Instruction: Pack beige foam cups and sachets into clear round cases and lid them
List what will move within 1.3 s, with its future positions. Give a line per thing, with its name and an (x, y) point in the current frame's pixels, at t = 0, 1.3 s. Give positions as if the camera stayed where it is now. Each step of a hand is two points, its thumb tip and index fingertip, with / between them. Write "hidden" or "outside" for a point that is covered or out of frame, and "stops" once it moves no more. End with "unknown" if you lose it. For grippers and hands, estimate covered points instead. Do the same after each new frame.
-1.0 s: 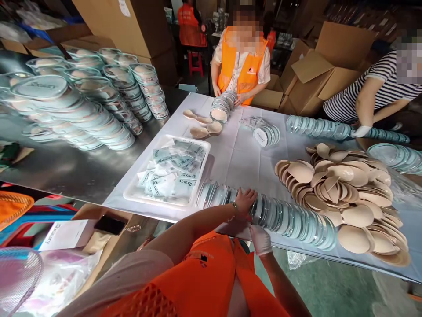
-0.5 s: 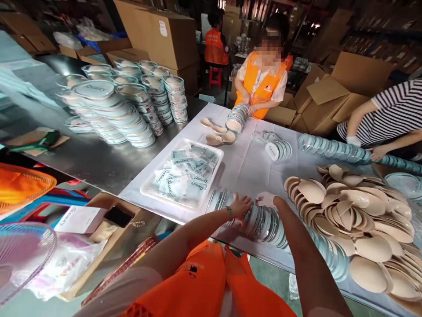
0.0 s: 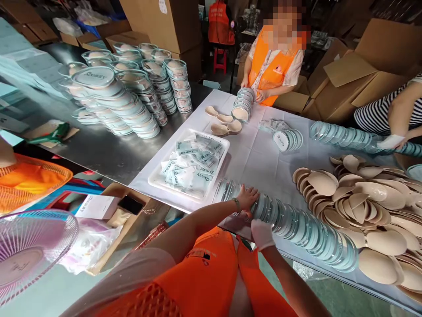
left hand: (251, 213)/(260, 194) (240, 209)/(246, 181)
right hand: (253, 224)/(253, 227) (239, 222)/(241, 226)

